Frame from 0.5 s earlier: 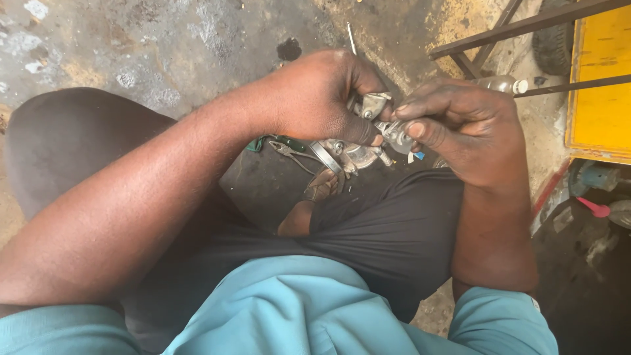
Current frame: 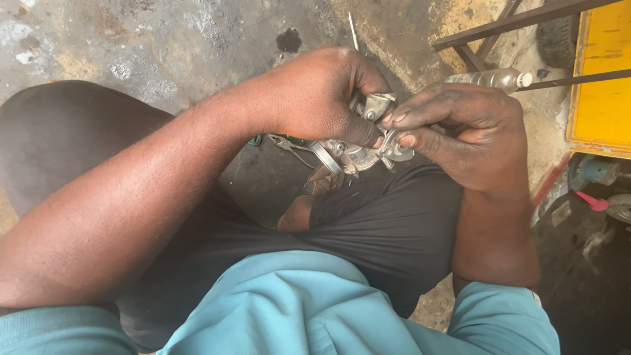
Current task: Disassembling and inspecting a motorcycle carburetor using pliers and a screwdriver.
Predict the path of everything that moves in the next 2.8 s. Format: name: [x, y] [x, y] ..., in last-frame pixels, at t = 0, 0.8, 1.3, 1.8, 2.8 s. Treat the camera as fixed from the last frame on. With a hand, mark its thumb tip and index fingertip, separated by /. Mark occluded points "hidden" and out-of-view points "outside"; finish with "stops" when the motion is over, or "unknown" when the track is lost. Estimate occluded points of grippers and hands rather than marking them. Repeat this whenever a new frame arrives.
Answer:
silver metal carburetor: [369, 140] [364, 131] [363, 136] [362, 135] [370, 122]
left hand: [373, 147]/[377, 122] [377, 129]/[380, 106] [379, 135]/[384, 108] [378, 132]/[385, 106] [386, 122]/[390, 98]
right hand: [401, 137]/[403, 121] [408, 112]/[413, 101] [414, 117]/[421, 109] [410, 115]/[413, 107] [423, 121]/[425, 85]

